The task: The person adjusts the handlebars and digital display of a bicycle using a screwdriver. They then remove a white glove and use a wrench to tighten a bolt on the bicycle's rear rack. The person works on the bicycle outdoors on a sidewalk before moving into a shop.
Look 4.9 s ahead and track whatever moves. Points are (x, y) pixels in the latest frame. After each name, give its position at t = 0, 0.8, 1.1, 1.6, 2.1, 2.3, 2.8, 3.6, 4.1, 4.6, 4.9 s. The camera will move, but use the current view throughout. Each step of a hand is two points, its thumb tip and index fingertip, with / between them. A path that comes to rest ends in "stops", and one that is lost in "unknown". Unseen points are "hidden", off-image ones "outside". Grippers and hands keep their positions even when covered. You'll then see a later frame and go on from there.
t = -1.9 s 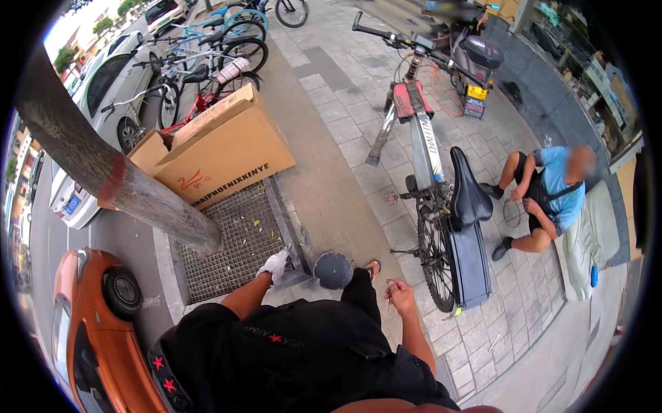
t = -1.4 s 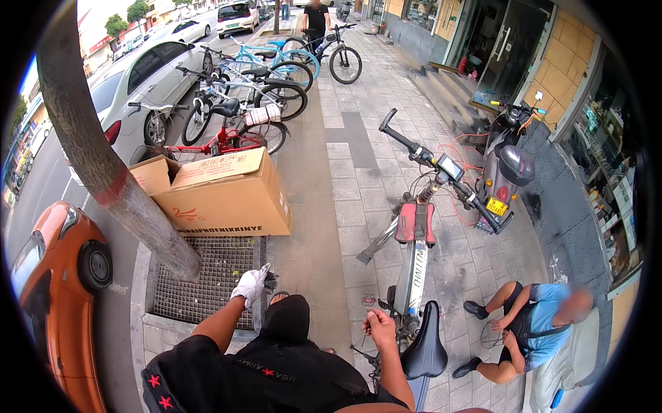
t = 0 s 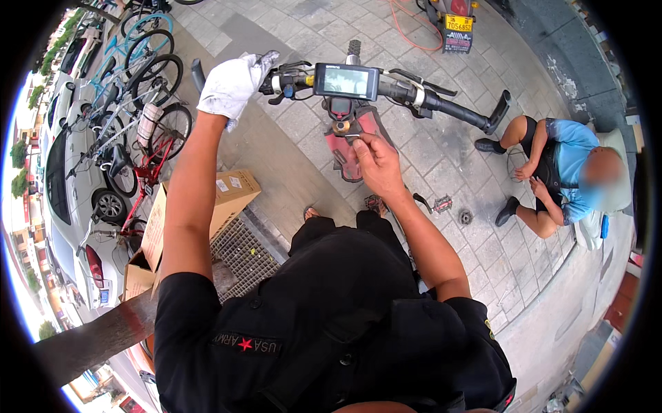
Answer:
silver electric bicycle with red frame bag: (362, 134) (358, 137) (361, 135) (373, 149) (406, 137) (409, 133) (391, 143) (355, 132) (363, 138) (383, 139) (399, 138)
small metal hex key: (354, 135) (353, 137) (356, 138) (355, 139) (379, 134) (386, 130) (371, 139) (351, 133) (351, 135) (368, 134) (382, 135)
left hand: (264, 60)/(250, 66) (263, 63)/(251, 71) (267, 63)/(255, 71) (264, 66)/(252, 81) (268, 74)/(266, 78) (270, 76)/(269, 81) (270, 65)/(263, 78) (263, 62)/(250, 71) (263, 68)/(249, 80) (266, 68)/(259, 81) (271, 71)/(268, 77)
right hand: (356, 143)/(354, 138) (357, 144)/(353, 139) (361, 145)/(359, 137) (364, 139)/(355, 143) (389, 123)/(380, 147) (392, 119)/(387, 147) (375, 138)/(370, 140) (356, 141)/(351, 135) (358, 143)/(354, 136) (376, 128)/(372, 147) (391, 121)/(384, 147)

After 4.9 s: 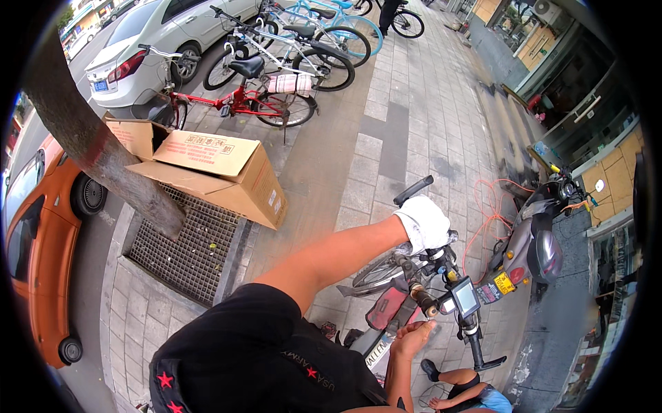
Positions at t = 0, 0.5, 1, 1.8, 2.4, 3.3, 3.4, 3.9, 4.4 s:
silver electric bicycle with red frame bag: (398, 316) (400, 317) (413, 316) (413, 313) (408, 314) (401, 313) (403, 315) (413, 305) (409, 285)
small metal hex key: (424, 323) (427, 321) (407, 327) (417, 308) (420, 315) (428, 323) (431, 324) (412, 323) (411, 315)
left hand: (442, 236)/(432, 231) (443, 235)/(431, 230) (448, 230)/(429, 218) (445, 227)/(430, 214) (451, 234)/(429, 226) (444, 233)/(433, 227) (443, 234)/(431, 227) (445, 228)/(435, 220) (441, 247)/(438, 245)
right hand: (438, 322)/(417, 329) (438, 317)/(423, 331) (421, 319)/(414, 313) (417, 315)/(417, 308) (429, 319)/(408, 322) (438, 324)/(415, 333) (438, 323)/(415, 332) (418, 331)/(404, 328) (407, 321)/(412, 322)

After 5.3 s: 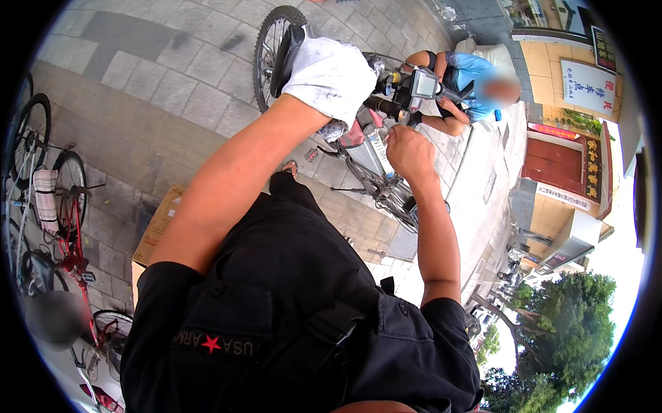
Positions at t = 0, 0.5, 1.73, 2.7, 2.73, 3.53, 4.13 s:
silver electric bicycle with red frame bag: (370, 132) (366, 130) (391, 120) (383, 126) (382, 126) (372, 123) (369, 124)
small metal hex key: (393, 126) hidden (368, 120) (368, 120) (366, 120) (382, 122) (381, 116)
left hand: (357, 78)/(347, 75) (359, 79)/(349, 74) (351, 71)/(333, 69) (357, 73)/(337, 69) (357, 73)/(337, 69) (355, 79)/(342, 74) (349, 113)/(342, 79)
right hand: (395, 132)/(397, 137) (392, 125)/(396, 126) (355, 119)/(349, 135) (366, 127)/(364, 122) (365, 128)/(363, 121) (385, 132)/(386, 128) (392, 129)/(392, 128)

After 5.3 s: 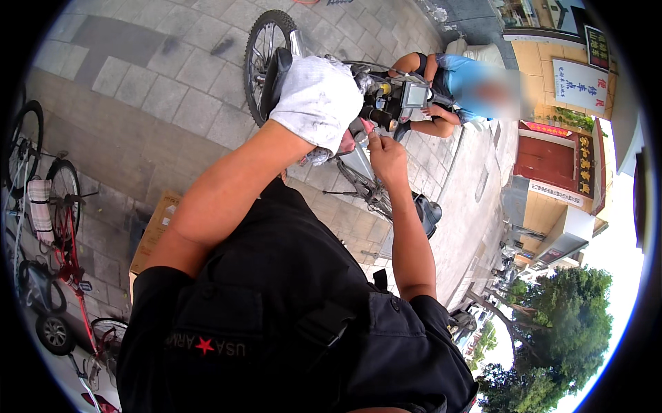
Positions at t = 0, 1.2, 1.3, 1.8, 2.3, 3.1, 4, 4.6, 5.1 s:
silver electric bicycle with red frame bag: (357, 138) (382, 133) (383, 133) (377, 134) (369, 139) (362, 133) stops
small metal hex key: (373, 130) (359, 128) (359, 126) (360, 135) (372, 128) (370, 122) (369, 138) stops
left hand: (337, 122)/(332, 93) (338, 85)/(320, 83) (337, 83)/(319, 81) (344, 84)/(324, 83) (346, 88)/(328, 84) (348, 91)/(331, 87) (347, 92)/(332, 88) (341, 91)/(328, 84) (341, 92)/(328, 85)
right hand: (370, 136)/(376, 149) (351, 136)/(346, 145) (352, 133)/(348, 143) (362, 142)/(363, 135) (377, 144)/(376, 136) (379, 138)/(379, 135) (375, 136)/(370, 144) stops

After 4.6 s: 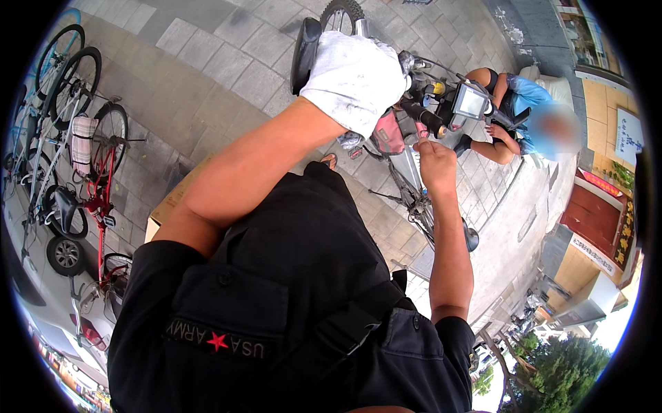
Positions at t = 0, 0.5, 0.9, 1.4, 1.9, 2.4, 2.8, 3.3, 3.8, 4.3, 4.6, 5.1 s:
silver electric bicycle with red frame bag: (405, 136) (405, 136) (405, 135) (403, 137) (410, 135) (424, 132) (410, 133) (414, 128) (425, 122) (429, 138) (417, 147) (403, 146)
small metal hex key: (418, 145) (418, 143) (420, 141) (418, 139) (396, 140) (424, 116) (398, 115) (404, 115) (411, 117) (417, 152) (425, 155) (439, 161)
left hand: (389, 81)/(376, 71) (389, 82)/(376, 73) (387, 80)/(377, 74) (387, 77)/(376, 69) (387, 78)/(374, 72) (353, 43)/(335, 37) (304, 37)/(305, 32) (316, 44)/(308, 38) (346, 45)/(333, 38) (382, 53)/(361, 42) (392, 71)/(374, 69) (393, 80)/(376, 77)
right hand: (423, 140)/(417, 147) (423, 140)/(417, 148) (423, 140)/(417, 147) (422, 138)/(416, 147) (403, 150)/(405, 146) (426, 122)/(418, 119) (405, 119)/(393, 115) (410, 121)/(402, 113) (418, 123)/(411, 117) (416, 120)/(410, 127) (423, 123)/(421, 125) (431, 122)/(430, 128)

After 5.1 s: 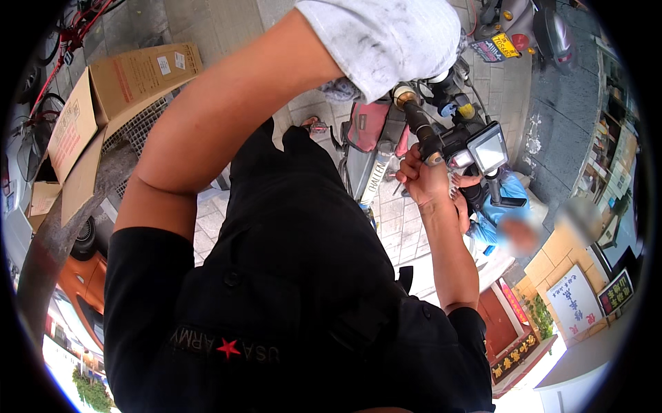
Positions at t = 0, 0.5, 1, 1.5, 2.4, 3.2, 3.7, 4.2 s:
silver electric bicycle with red frame bag: (388, 134) (411, 141) (398, 144) (404, 144) (416, 151) (416, 120) (415, 153) (405, 147)
small metal hex key: (400, 186) (397, 126) (395, 108) (392, 107) (379, 164) (398, 177) (395, 143) (391, 108)
left hand: (436, 53)/(418, 36) outside outside outside (428, 18)/outside (428, 43)/(414, 23) (410, 5)/outside outside
right hand: (420, 144)/(415, 149) (406, 123)/(394, 120) (395, 115)/(390, 107) (395, 115)/(394, 105) (396, 125)/(394, 133) (414, 133)/(411, 133) (400, 119)/(390, 121) (395, 112)/(387, 103)

